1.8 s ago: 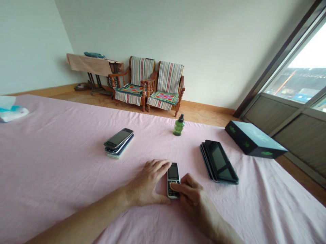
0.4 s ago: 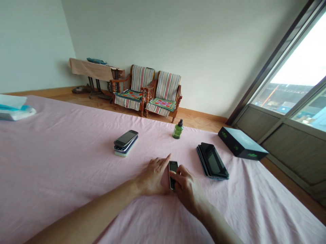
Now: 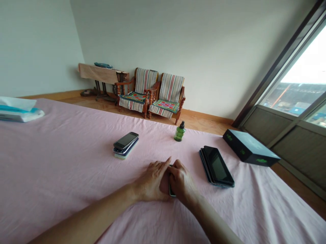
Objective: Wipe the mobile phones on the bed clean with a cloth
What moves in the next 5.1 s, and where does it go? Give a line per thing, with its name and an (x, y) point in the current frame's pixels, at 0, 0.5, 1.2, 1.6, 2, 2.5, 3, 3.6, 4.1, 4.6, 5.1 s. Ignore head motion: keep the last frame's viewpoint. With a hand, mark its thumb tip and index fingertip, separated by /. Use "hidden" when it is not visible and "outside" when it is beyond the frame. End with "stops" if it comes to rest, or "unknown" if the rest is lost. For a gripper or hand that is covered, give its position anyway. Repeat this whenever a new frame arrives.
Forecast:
yellow cleaning cloth: hidden hidden (176, 171) (177, 178) (177, 179) (177, 177) (180, 181) (185, 188) (184, 186) (187, 171) hidden
left hand: (171, 202)/(173, 158) (172, 203)/(172, 157) (171, 204)/(172, 157) (172, 202)/(173, 157) (172, 202)/(173, 157) (171, 203)/(173, 158) (171, 204)/(173, 158) (171, 203)/(174, 163) (171, 190)/(179, 176) (169, 185)/(171, 185) (172, 183)/(168, 188)
right hand: (173, 175)/(164, 174) (178, 175)/(169, 172) (181, 171)/(173, 171) (184, 188)/(173, 183) (186, 189)/(174, 187) (184, 187)/(174, 184) (180, 179)/(169, 176) (185, 183)/(177, 181) (180, 171)/(175, 168) (191, 171)/(184, 163) (176, 191)/(167, 176)

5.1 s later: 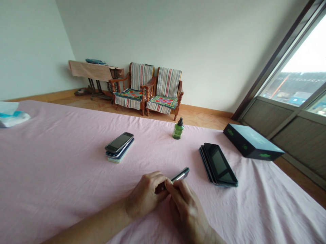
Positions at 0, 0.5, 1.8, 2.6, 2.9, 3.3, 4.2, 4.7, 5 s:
silver and black keypad phone: (175, 180) (175, 178) (174, 180) (170, 180) (170, 179) (169, 179) (174, 172) (172, 174) (173, 176)
yellow cleaning cloth: hidden hidden (186, 176) (176, 186) hidden hidden (187, 181) stops
left hand: (171, 188)/(167, 193) (170, 186)/(169, 191) (166, 188)/(168, 191) (172, 182)/(175, 178) (171, 181)/(175, 176) (172, 181)/(175, 175) (169, 176)/(171, 175) (167, 179)/(173, 172) (167, 180)/(173, 178)
right hand: (175, 196)/(164, 181) (180, 187)/(171, 173) (190, 175)/(182, 166) (181, 194)/(177, 177) (177, 196)/(171, 178) (173, 199)/(167, 180) (193, 174)/(186, 162) (188, 173)/(183, 165) (189, 173)/(183, 165)

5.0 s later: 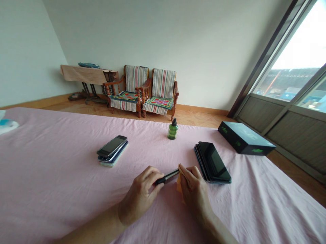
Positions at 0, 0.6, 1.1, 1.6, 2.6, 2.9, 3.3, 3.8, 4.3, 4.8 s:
yellow cleaning cloth: (180, 183) (176, 184) (175, 184) (174, 185) (178, 180) (177, 181) (172, 180) hidden hidden hidden
left hand: (160, 182)/(166, 179) (159, 182)/(165, 183) (157, 182)/(164, 171) (156, 183)/(163, 169) (157, 185)/(165, 180) (157, 184)/(165, 177) (159, 184)/(165, 175) (158, 184)/(161, 169) stops
right hand: (183, 173)/(177, 166) (180, 176)/(173, 168) (166, 192)/(158, 176) (178, 179)/(170, 169) (182, 174)/(175, 165) (182, 173)/(176, 164) (176, 177)/(170, 167) (167, 199)/(159, 182) (169, 196)/(159, 178) (169, 195)/(160, 178)

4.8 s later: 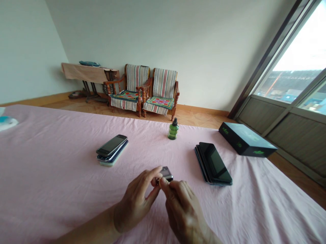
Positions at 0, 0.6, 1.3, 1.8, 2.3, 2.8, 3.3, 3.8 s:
yellow cleaning cloth: hidden (177, 185) (175, 185) (171, 185) (171, 185) (168, 177) (165, 171) (165, 171)
left hand: (158, 184)/(161, 169) (161, 189)/(169, 182) (155, 168)/(155, 165) (158, 167)/(159, 158) (167, 189)/(163, 155) (166, 189)/(165, 156) (164, 193)/(162, 156) (164, 193)/(161, 154)
right hand: (169, 196)/(161, 179) (181, 180)/(174, 172) (178, 180)/(170, 175) (173, 184)/(167, 188) (175, 182)/(167, 184) (171, 177)/(166, 181) (168, 173)/(163, 175) (167, 169)/(162, 171)

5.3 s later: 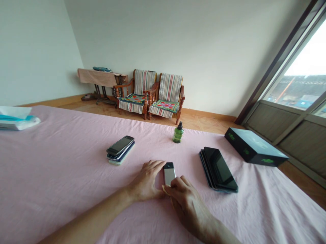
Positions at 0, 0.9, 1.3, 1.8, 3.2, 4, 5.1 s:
yellow cleaning cloth: (165, 190) (173, 172) (178, 196) hidden (170, 187) (170, 195) (182, 195)
left hand: (166, 191)/(169, 164) (167, 198)/(167, 158) (168, 197)/(166, 158) (166, 198)/(167, 157) (169, 198)/(170, 166) (169, 197)/(171, 166) (170, 199)/(175, 174)
right hand: (172, 193)/(162, 195) (177, 173)/(171, 173) (183, 197)/(177, 203) (171, 164)/(164, 164) (177, 192)/(167, 191) (175, 195)/(167, 198) (178, 179)/(173, 180)

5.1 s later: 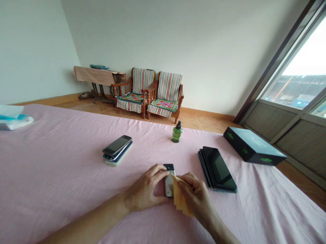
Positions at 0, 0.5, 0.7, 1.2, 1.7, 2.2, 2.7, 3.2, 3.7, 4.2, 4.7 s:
silver and black keypad phone: (170, 180) (171, 172) (169, 169) (166, 169) (166, 169) (167, 169) (179, 168) (195, 168) stops
yellow cleaning cloth: (181, 197) (180, 197) (180, 196) (178, 196) (178, 197) (178, 206) (193, 196) (193, 189) (193, 191) (188, 195) (189, 195)
black touchscreen smartphone: (117, 145) (117, 145) (117, 145) (117, 145) (117, 145) (117, 145) (117, 145) (117, 145) (117, 145) (123, 142) (144, 150)
left hand: (169, 201)/(174, 175) (167, 190)/(173, 169) (163, 185)/(170, 164) (160, 183)/(169, 169) (160, 182)/(166, 165) (161, 183)/(166, 155) (177, 183)/(182, 153) (193, 180)/(196, 155) (168, 165)/(172, 148) (126, 147)/(123, 136) (144, 154)/(148, 143)
right hand: (177, 180)/(171, 181) (180, 182)/(173, 183) (180, 180)/(173, 183) (177, 182)/(172, 184) (175, 183)/(169, 187) (176, 194)/(171, 201) (194, 188)/(186, 183) (195, 182)/(188, 175) (195, 182)/(187, 178) (190, 187)/(183, 182) (190, 187)/(183, 183)

